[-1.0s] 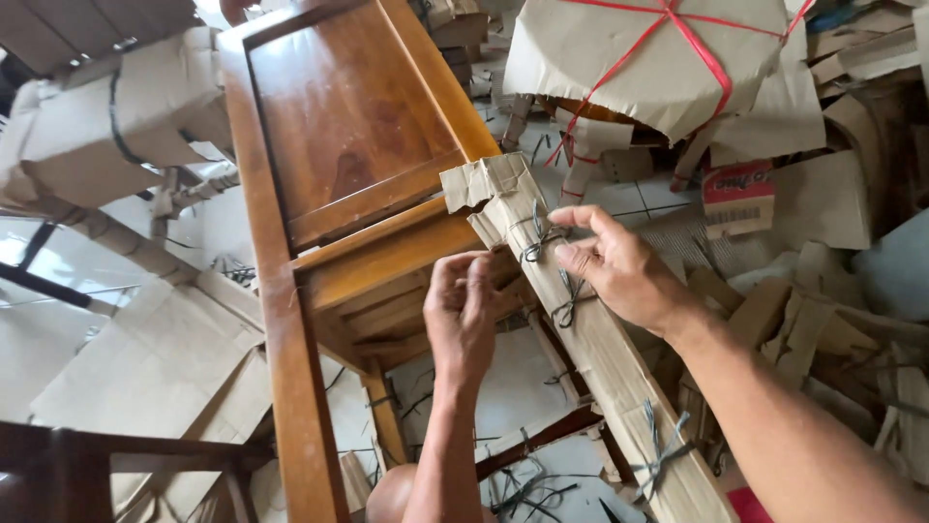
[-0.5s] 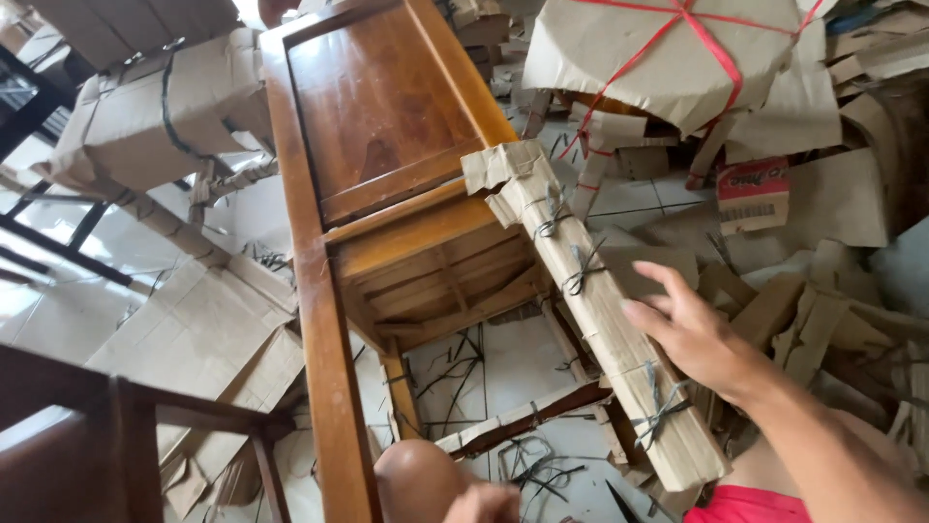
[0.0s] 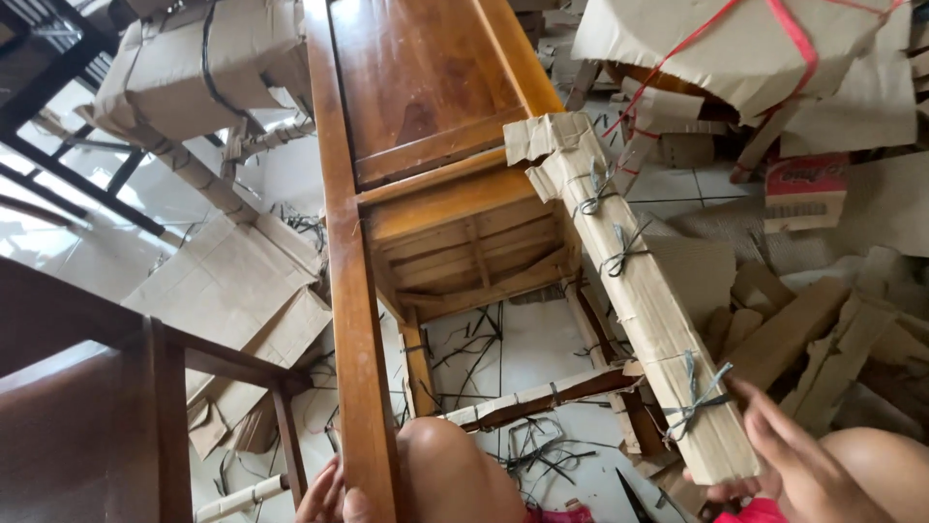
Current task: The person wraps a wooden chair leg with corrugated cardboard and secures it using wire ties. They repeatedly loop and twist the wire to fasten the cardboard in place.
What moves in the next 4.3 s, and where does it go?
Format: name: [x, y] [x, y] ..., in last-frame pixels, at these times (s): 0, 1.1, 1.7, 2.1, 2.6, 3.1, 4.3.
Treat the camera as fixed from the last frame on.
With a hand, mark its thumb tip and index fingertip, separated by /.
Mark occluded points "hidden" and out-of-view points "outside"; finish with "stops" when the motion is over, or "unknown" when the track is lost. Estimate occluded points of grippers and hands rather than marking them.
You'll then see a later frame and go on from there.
wooden chair with one cardboard-wrapped leg: [457, 225] [459, 196] [466, 200] [478, 196] [473, 185] stops
left hand: [357, 489]/[341, 458] [418, 419]/[392, 373] [421, 420]/[374, 390] [420, 419]/[376, 390] [411, 424]/[376, 394] stops
right hand: [748, 415]/[713, 386] [738, 318]/[725, 319] [733, 324]/[711, 310] [745, 331]/[723, 327] [667, 478]/[645, 461] [484, 502]/[480, 517] [779, 390]/[787, 387]

